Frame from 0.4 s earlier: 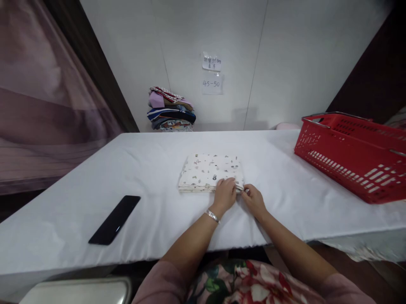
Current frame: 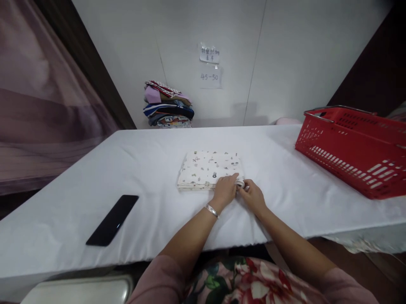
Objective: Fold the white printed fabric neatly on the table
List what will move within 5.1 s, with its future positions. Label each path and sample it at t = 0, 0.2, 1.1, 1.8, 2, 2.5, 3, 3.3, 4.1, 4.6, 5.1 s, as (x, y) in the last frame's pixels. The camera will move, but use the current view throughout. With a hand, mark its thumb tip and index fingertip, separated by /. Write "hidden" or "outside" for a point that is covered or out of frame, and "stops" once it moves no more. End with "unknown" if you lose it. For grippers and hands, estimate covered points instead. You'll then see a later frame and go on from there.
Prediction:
white printed folded fabric: (211, 169) (211, 169) (215, 171) (215, 171) (221, 172) (222, 173) (221, 173) (221, 173) (220, 173) (220, 174) (216, 174)
left hand: (235, 185)/(238, 175) (233, 184)/(238, 182) (222, 187)/(226, 185) (182, 184)/(184, 180) (192, 191)/(192, 189) (194, 200)/(198, 192) (194, 198)/(199, 197) (193, 199)/(198, 199) (199, 187)/(199, 191) (205, 186)/(203, 176) (204, 185)/(202, 176)
right hand: (239, 187)/(241, 185) (243, 187)/(243, 187) (243, 191)/(243, 187) (243, 191)/(243, 187) (253, 188)/(253, 185) (257, 183)/(256, 183) (255, 185)/(255, 180) (255, 185)/(255, 179) (254, 185)/(253, 181) (251, 181)/(251, 177) (223, 174)/(223, 166)

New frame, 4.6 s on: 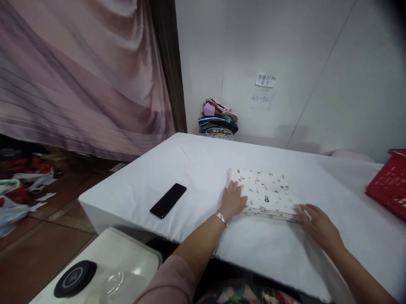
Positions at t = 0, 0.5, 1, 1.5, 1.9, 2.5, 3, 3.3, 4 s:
left hand: (245, 198)/(243, 187) (245, 196)/(243, 186) (246, 186)/(240, 177) (245, 187)/(239, 178) (252, 178)/(242, 169) (246, 177)/(239, 171) (245, 178)/(239, 170) (245, 178)/(239, 170) (242, 189)/(231, 183)
right hand: (298, 210)/(297, 206) (264, 192)/(263, 184) (263, 192)/(264, 183) (266, 181)/(270, 175) (267, 182)/(270, 175) (266, 182)/(269, 175) (265, 181)/(268, 174) (277, 182)/(279, 175) (293, 200)/(295, 195)

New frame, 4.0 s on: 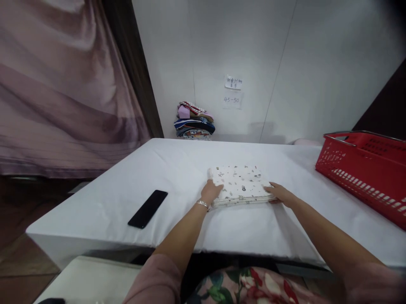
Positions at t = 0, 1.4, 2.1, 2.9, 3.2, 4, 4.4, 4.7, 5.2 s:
white printed folded fabric: (238, 183) (236, 190) (236, 189) (232, 187) (232, 187) (237, 189) (238, 188) (238, 188) (241, 193)
left hand: (221, 184)/(212, 181) (205, 186)/(206, 183) (208, 189)/(204, 182) (206, 193)/(206, 186) (205, 193)/(206, 185) (206, 193)/(202, 184) (207, 193)/(203, 184) (208, 193)/(205, 183) (213, 202)/(206, 195)
right hand: (264, 185)/(266, 182) (262, 201)/(270, 211) (264, 205)/(273, 213) (264, 207)/(274, 215) (263, 207)/(271, 215) (265, 203)/(273, 211) (265, 205)/(274, 214) (266, 204)/(277, 213) (272, 204)/(275, 199)

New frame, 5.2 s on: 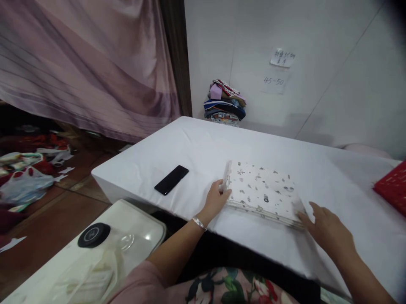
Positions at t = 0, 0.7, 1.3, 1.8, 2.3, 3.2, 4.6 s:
left hand: (229, 191)/(223, 181) (229, 183)/(228, 187) (229, 187)/(226, 196) (227, 202)/(227, 201) stops
right hand: (297, 212)/(302, 207) (240, 202)/(234, 195) (238, 207)/(234, 199) (232, 202)/(229, 199) (230, 204)/(227, 200) (233, 201)/(230, 198) (233, 202)/(230, 197)

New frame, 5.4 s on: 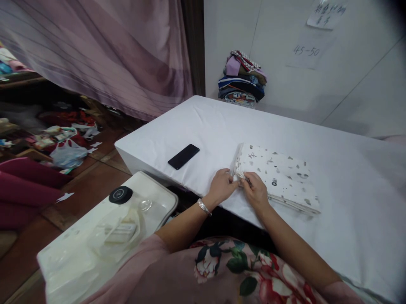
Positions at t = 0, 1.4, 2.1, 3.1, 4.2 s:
left hand: (239, 183)/(235, 186) (233, 176)/(233, 183) (235, 175)/(232, 182) (236, 176)/(231, 181) (237, 175)/(234, 167)
right hand: (244, 179)/(241, 175) (238, 183)/(235, 179) (286, 202)/(280, 192) (310, 207)/(312, 197) (307, 203)/(306, 190)

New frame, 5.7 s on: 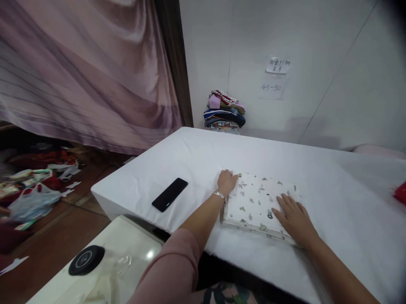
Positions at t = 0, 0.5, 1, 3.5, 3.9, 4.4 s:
white printed folded fabric: (264, 204) (262, 202) (260, 202) (288, 201) (293, 199) (292, 198)
left hand: (236, 176)/(232, 177) (237, 173)/(231, 175) (235, 172)/(232, 175) (247, 192)/(240, 180) (246, 186)/(250, 177) (246, 183)/(252, 181)

